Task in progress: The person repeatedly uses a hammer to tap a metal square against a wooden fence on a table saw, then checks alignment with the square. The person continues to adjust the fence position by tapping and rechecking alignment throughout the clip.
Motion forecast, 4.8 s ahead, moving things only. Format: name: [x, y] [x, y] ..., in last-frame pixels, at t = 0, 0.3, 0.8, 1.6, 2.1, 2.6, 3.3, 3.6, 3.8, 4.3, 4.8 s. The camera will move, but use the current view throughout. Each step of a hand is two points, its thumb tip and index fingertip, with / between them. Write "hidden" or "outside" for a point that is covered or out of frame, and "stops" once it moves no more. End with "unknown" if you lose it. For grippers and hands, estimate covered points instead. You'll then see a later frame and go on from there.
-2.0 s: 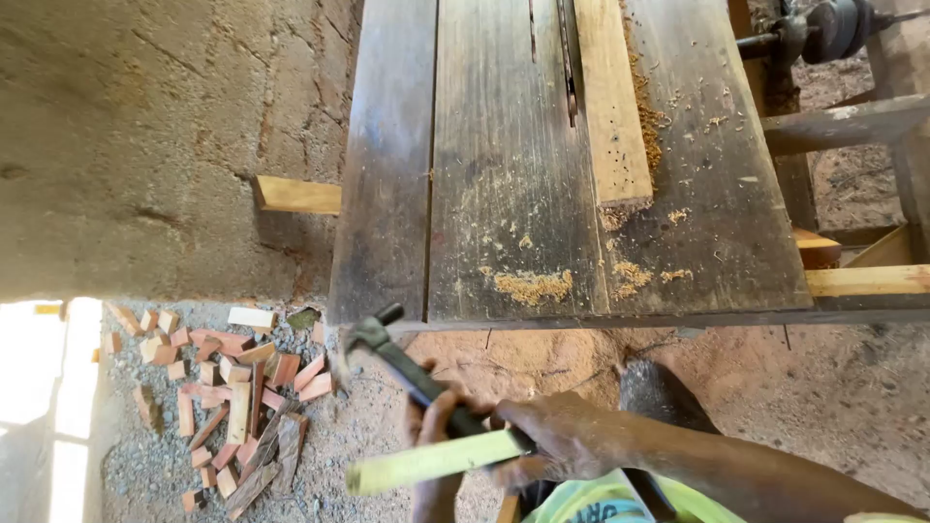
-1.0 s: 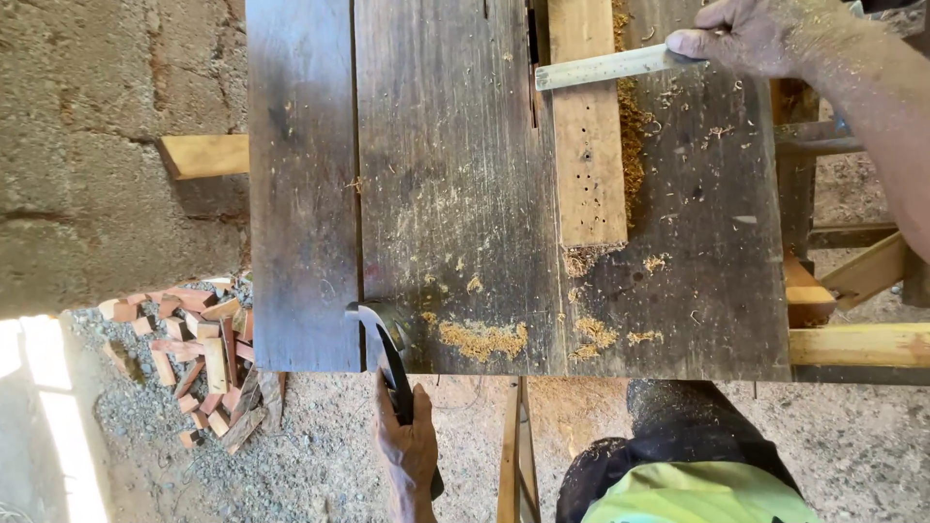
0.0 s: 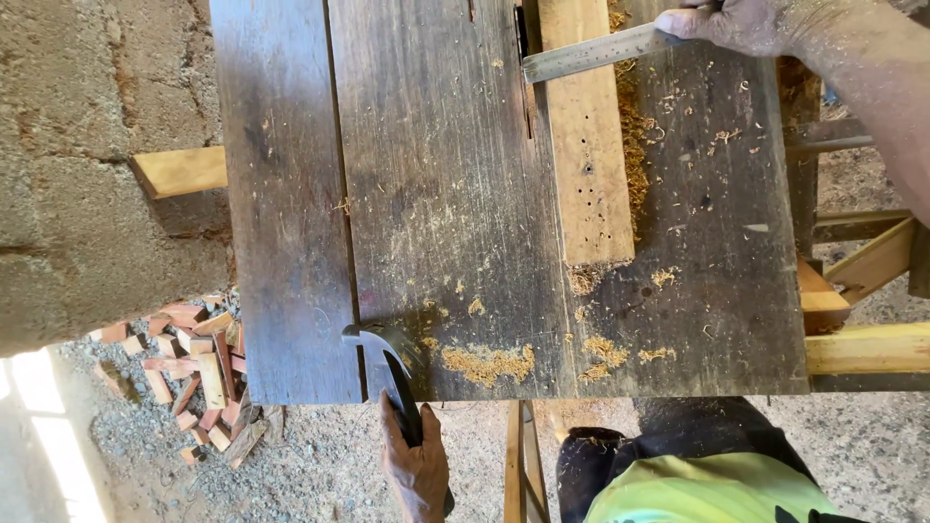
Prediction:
black-handled claw hammer: [407, 413] [407, 414] [408, 414] [485, 371] [468, 267] [592, 149] [604, 156] [600, 143] [600, 192] [594, 211] [625, 229]
metal try square: [647, 39] [646, 44] [656, 47] [768, 189] [774, 178] [765, 153] [719, 122] stops
left hand: [425, 409]/[385, 390] [424, 412]/[383, 392] [423, 418]/[376, 379] outside/[525, 376] [587, 244]/[549, 236] [729, 11]/[679, 26] [763, 28]/[693, 44] outside/[683, 51] [740, 73]/[685, 121] [741, 117]/[721, 135] [790, 132]/[738, 133]
right hand: [668, 32]/[697, 33] [667, 39]/[704, 39] [674, 40]/[697, 38] [759, 214]/[788, 201] [760, 207]/[794, 177] [754, 189]/[789, 141] [702, 172]/[732, 114] [644, 147]/[679, 73] [649, 139]/[678, 67] [642, 137]/[674, 63] [645, 141]/[671, 74]

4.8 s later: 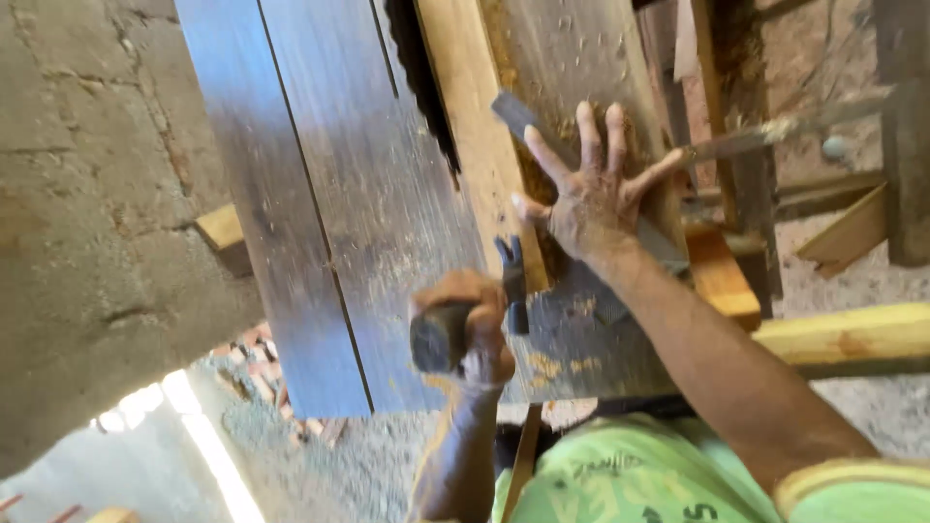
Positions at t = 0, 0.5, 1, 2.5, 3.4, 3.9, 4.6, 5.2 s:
black-handled claw hammer: [472, 312] [422, 132] outside outside [314, 391] stops
metal try square: [575, 171] [575, 171] [575, 171] [575, 171] [545, 298] [556, 296] [699, 305] [618, 303]
light wooden fence plank: [468, 94] [468, 94] [468, 94] [468, 94] [468, 94] [468, 94] [502, 153] [500, 178]
left hand: [480, 312]/[468, 296] [353, 9]/[378, 68] outside outside [353, 377]/[359, 385] [528, 307]/[464, 275] [598, 383]/[531, 353] [579, 401]/[523, 368]
right hand: [510, 213]/[531, 145] [515, 213]/[536, 139] [510, 225]/[530, 152] [520, 228]/[538, 166] [508, 338]/[538, 281] [536, 297]/[542, 282] [645, 294]/[676, 260] [583, 310]/[624, 257]

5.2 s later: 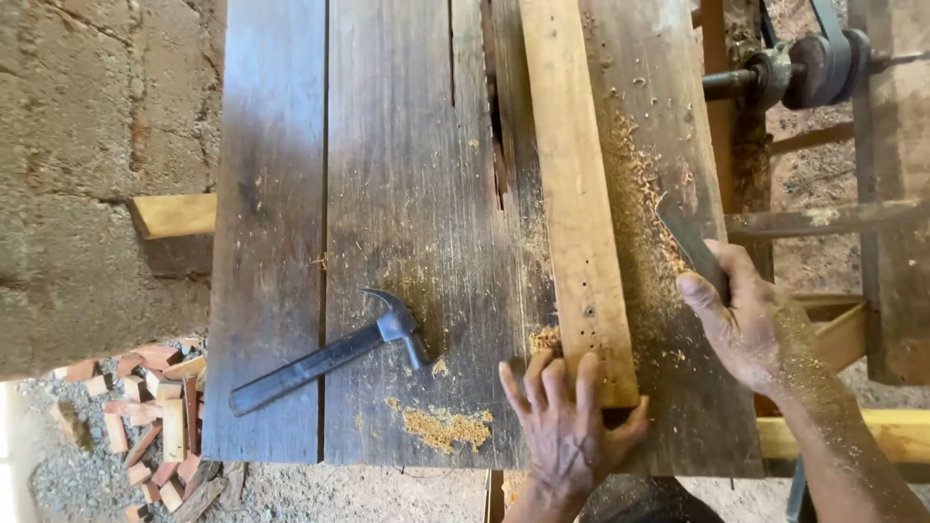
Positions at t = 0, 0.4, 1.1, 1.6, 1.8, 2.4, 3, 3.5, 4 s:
metal try square: [715, 283] [707, 233] [600, 268] [407, 203] [401, 179] [420, 143] [418, 139] stops
light wooden fence plank: [573, 174] [571, 147] [568, 119] [582, 155] [575, 160] [565, 178] [570, 194] [569, 194] [567, 165]
left hand: [647, 406]/[593, 355] [626, 401]/[574, 364] [619, 334]/[583, 279] [401, 220]/[396, 185] [397, 189]/[400, 157] [409, 157]/[420, 124] [398, 151]/[414, 120] stops
right hand: [686, 281]/[707, 252] [692, 238]/[701, 215] [585, 255]/[586, 248] [552, 225]/[595, 143] [544, 220]/[588, 141] [524, 210]/[573, 131] [519, 214]/[569, 137] [517, 211]/[570, 136] [522, 193]/[575, 120]

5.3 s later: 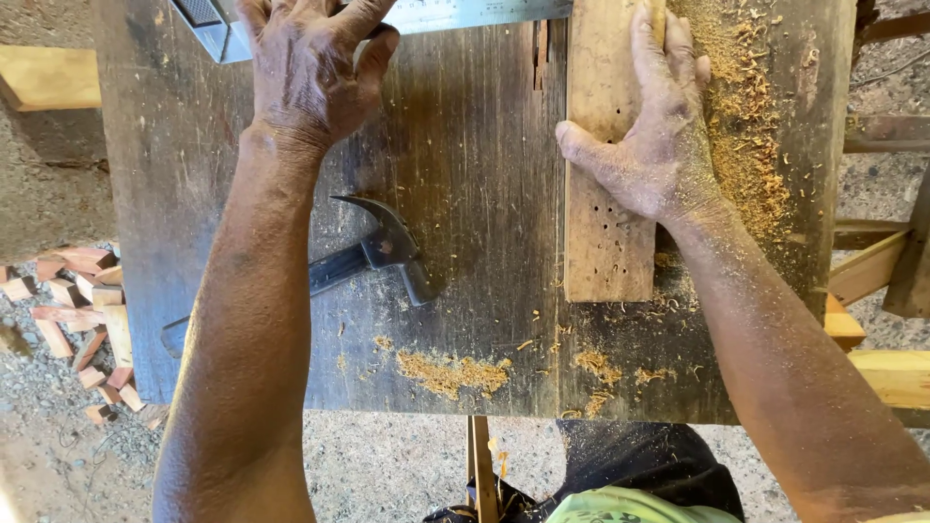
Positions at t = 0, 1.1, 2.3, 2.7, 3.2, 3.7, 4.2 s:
metal try square: [395, 17] [402, 16] [404, 16] [406, 14] [407, 7] [407, 13] [371, 19]
light wooden fence plank: [610, 102] [613, 96] [617, 82] [618, 80] [619, 87] [628, 29] outside
left hand: [373, 44]/outside [377, 38]/outside [380, 31]/outside [384, 33]/outside [382, 27]/outside [393, 37]/outside [359, 48]/outside
right hand: [567, 135]/[662, 12] [566, 145]/[658, 11] [570, 150]/[660, 11] [568, 149]/[651, 10] [576, 117]/[658, 15] [573, 124]/[662, 5] [580, 129]/[666, 12]

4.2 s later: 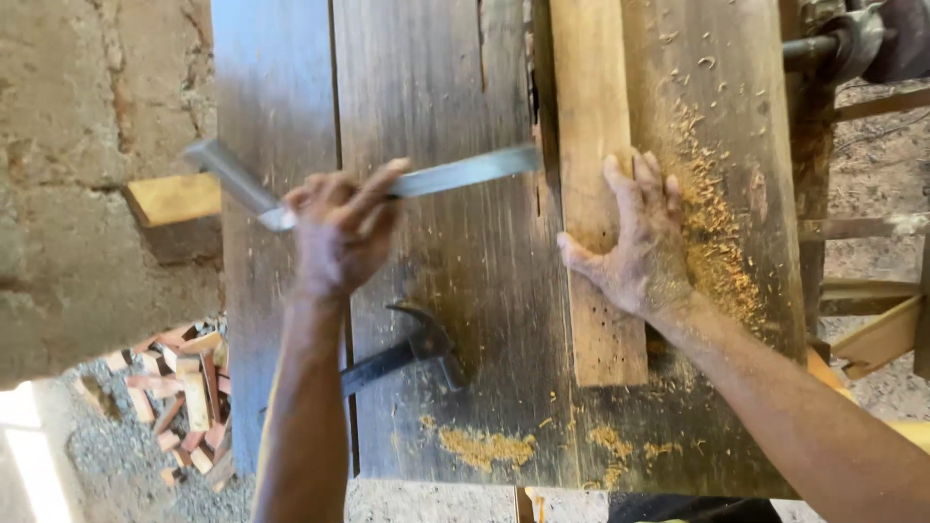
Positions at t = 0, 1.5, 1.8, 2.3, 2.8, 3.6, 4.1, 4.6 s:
metal try square: [404, 185] [425, 181] [425, 179] [432, 176] [430, 173] [432, 176] [431, 177] [374, 113]
light wooden fence plank: [594, 145] [593, 197] [592, 201] [590, 210] [588, 213] [587, 178] [586, 184] [588, 106]
left hand: [396, 200]/[402, 166] [422, 196]/[422, 162] [423, 190]/[425, 162] [424, 188]/[430, 161] [420, 187]/[427, 158] [427, 188]/[430, 152] [426, 192]/[428, 157] [374, 130]/[360, 93]

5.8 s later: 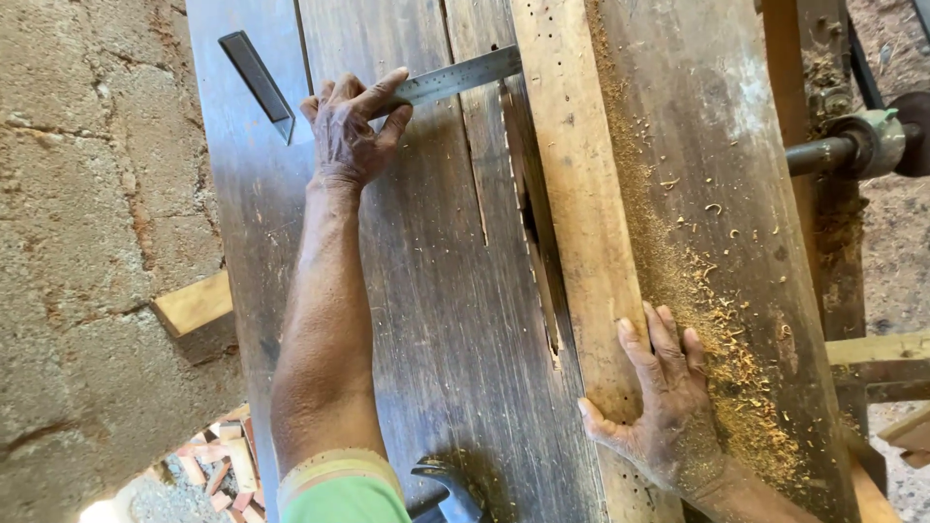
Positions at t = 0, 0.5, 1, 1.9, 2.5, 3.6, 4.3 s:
light wooden fence plank: [587, 211] [586, 198] [579, 186] stops

